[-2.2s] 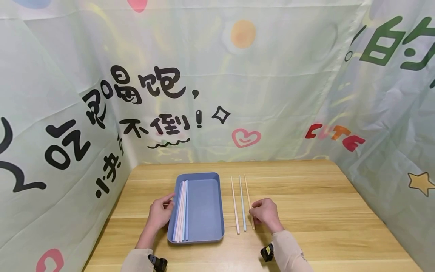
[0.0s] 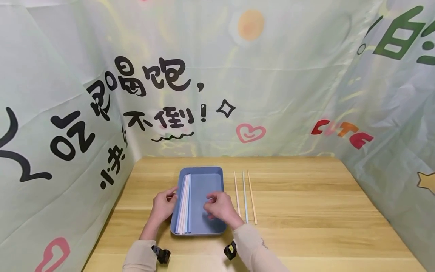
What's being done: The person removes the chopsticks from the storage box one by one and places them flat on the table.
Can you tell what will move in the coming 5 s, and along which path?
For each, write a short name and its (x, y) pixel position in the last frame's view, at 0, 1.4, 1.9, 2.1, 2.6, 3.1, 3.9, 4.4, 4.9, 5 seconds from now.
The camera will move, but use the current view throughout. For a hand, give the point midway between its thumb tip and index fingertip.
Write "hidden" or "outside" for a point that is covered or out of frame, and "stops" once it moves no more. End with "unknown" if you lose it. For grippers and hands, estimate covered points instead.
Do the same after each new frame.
periwinkle blue chopstick: (190, 203) (190, 203) (190, 203) (190, 203) (191, 203) (192, 203) (193, 202) (199, 198) (209, 193) (211, 193)
right hand: (209, 204) (194, 213) (194, 214) (194, 214) (194, 214) (194, 215) (195, 215) (202, 209) (213, 202) (214, 202)

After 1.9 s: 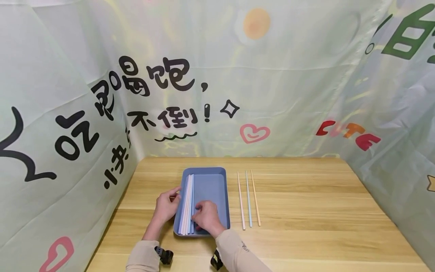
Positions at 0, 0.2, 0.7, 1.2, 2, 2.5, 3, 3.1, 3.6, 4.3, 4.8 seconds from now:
periwinkle blue chopstick: (193, 203) (193, 203) (194, 203) (195, 203) (196, 203) (202, 198) (213, 194) (214, 193) (225, 191) (242, 191) (252, 192)
right hand: (197, 214) (197, 215) (197, 215) (197, 216) (198, 216) (205, 210) (216, 203) (217, 203) (229, 199) (247, 201) (257, 202)

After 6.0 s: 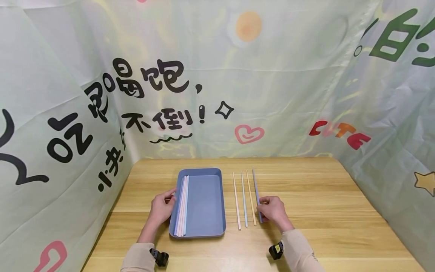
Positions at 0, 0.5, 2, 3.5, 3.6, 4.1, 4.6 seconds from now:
right hand: (263, 207) (263, 208) (257, 201) (212, 200) (210, 201) (200, 210) (196, 213)

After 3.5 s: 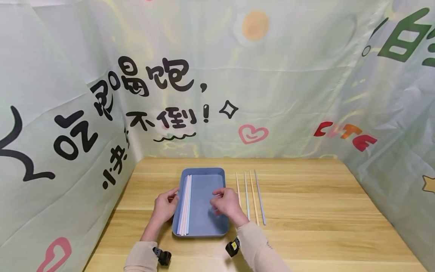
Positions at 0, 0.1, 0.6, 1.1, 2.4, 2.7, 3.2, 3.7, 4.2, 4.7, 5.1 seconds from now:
right hand: (216, 199) (214, 200) (204, 209) (199, 212) (192, 217) (191, 218) (191, 219) (192, 220) (193, 220) (195, 217) (200, 213)

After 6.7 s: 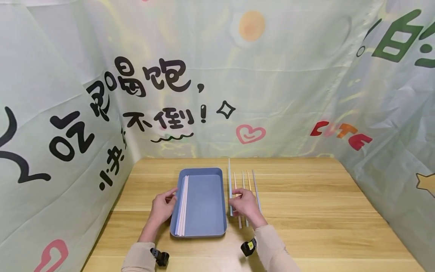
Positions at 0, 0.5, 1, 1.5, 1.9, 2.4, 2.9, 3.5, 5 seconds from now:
light blue chopstick: (230, 188) (238, 188) (248, 189) (257, 191) (262, 195) stops
right hand: (234, 199) (243, 199) (253, 200) (262, 202) (267, 205) (271, 207) (271, 208) (271, 209) (250, 199)

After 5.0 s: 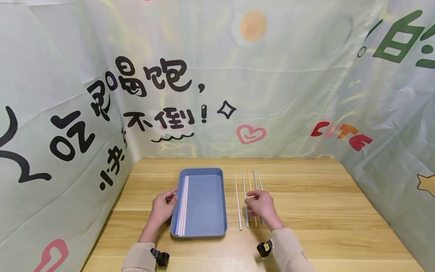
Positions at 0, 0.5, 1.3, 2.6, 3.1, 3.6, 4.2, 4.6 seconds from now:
right hand: (251, 199) (236, 197) (218, 201) (198, 209) (195, 212) (194, 213) (190, 215) (190, 215)

